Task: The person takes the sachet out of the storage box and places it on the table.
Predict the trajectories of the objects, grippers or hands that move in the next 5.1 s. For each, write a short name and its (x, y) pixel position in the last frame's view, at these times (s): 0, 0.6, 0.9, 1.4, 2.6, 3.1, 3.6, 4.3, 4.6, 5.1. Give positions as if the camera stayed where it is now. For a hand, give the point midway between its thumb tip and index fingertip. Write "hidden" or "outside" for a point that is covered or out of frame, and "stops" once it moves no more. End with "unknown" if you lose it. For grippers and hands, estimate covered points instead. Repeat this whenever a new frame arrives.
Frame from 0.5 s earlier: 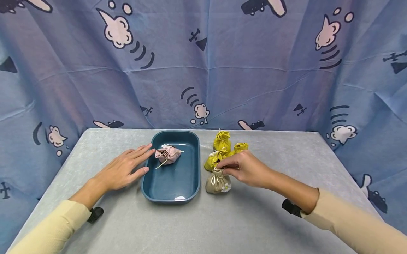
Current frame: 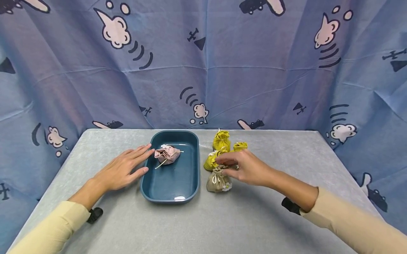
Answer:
pink drawstring sachet: (168, 155) (168, 155) (168, 155) (168, 155) (168, 155) (163, 155) (163, 155) (165, 155) (170, 153) (174, 143)
right hand: (225, 168) (212, 155) (202, 149) (186, 149) (167, 151) (165, 152) (166, 151) (169, 146) (172, 141) (178, 129)

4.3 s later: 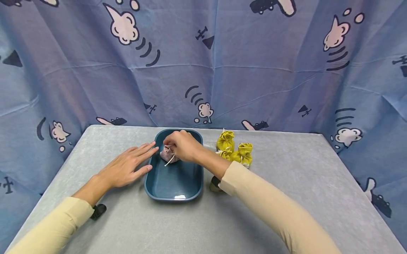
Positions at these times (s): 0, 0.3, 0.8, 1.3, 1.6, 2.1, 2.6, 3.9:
pink drawstring sachet: (170, 154) (175, 152) (180, 142) (192, 138) (203, 139) (222, 141) (240, 147) hidden
right hand: (174, 145) (177, 140) (184, 128) (198, 124) (210, 126) (232, 127) (251, 133) unknown

